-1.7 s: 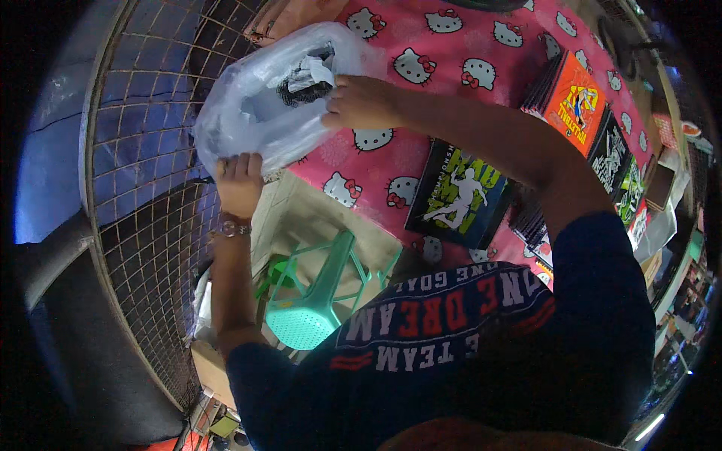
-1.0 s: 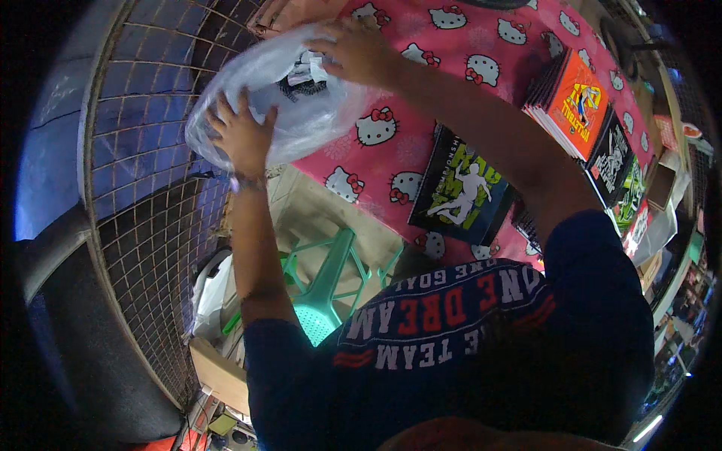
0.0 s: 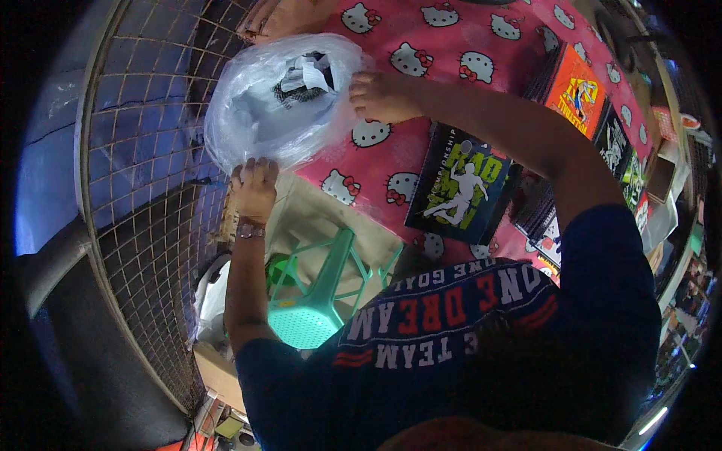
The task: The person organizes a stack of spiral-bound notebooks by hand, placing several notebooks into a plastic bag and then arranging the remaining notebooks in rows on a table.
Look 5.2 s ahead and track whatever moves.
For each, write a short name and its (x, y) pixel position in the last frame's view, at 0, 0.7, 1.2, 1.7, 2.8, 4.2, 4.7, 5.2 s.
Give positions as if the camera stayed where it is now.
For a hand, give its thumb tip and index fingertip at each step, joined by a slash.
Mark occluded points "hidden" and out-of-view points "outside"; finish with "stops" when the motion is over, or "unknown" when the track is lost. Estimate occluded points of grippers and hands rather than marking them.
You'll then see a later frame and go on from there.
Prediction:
clear plastic bag: (282, 101) (284, 98) (301, 98) stops
dark badminton notebook stack: (461, 186) (461, 186) (465, 176) (443, 164) (427, 110) (505, 37) (512, 37) (512, 37)
red and white notebook stack: (642, 212) (642, 212) (642, 212) (642, 212) (642, 212) (642, 212) (622, 211) (624, 205)
left hand: (268, 180)/(273, 164) (259, 147)/(252, 138) (435, 161)/(431, 146) (407, 169)/(406, 164) (361, 90)/(366, 95) (469, 56)/(466, 52) (483, 90)/(492, 103) (524, 90)/(502, 88)
right hand: (373, 115)/(360, 114) (371, 61)/(359, 42) (493, 198)/(491, 189) (463, 182)/(462, 169) (419, 188)/(412, 189) (639, 181)/(641, 171) (643, 220)/(631, 208) (641, 211)/(630, 199)

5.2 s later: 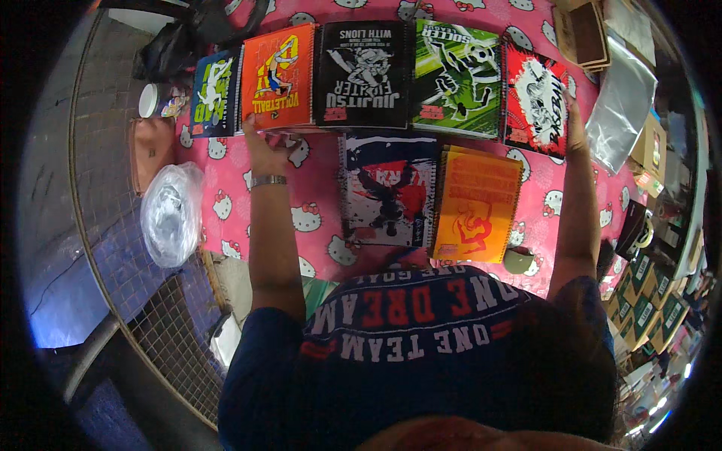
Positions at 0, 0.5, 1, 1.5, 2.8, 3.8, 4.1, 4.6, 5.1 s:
dark badminton notebook stack: (214, 95) (200, 100) (216, 96) stops
white and navy karate notebook stack: (387, 189) (387, 189) (387, 189) (380, 197) (280, 180) (288, 188) (280, 195) (303, 197) (295, 210)
yellow-orange gymnastics notebook stack: (476, 205) (476, 205) (493, 207) (462, 220) (367, 207) (368, 177) (358, 184) (381, 195) (375, 202)
left hand: (254, 113)/(268, 115) (211, 117)/(206, 111) (319, 163)/(332, 160) (353, 191)/(358, 187) (258, 218)/(284, 192) (249, 209)/(268, 178) (239, 195)/(264, 171) (254, 192)/(277, 166) (190, 140)/(193, 130)
right hand: (567, 90)/(548, 86) (577, 107)/(555, 99) (542, 188)/(509, 184) (513, 194)/(485, 186) (374, 253)/(372, 235) (369, 256)/(368, 240) (347, 217)/(344, 209) (359, 229)/(358, 214) (420, 255)/(426, 234)

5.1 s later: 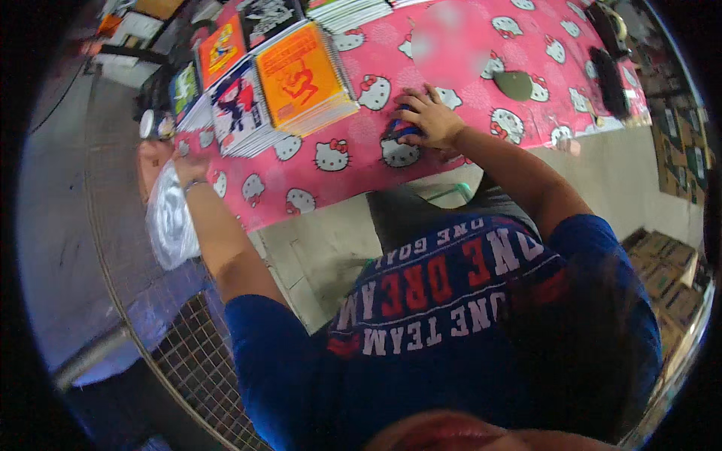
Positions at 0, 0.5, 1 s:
left hand: (175, 148)/(178, 146) (296, 82)/(269, 70) (483, 131)/(469, 88)
right hand: (404, 141)/(394, 115) (398, 135)/(390, 105) (586, 214)/(594, 202)

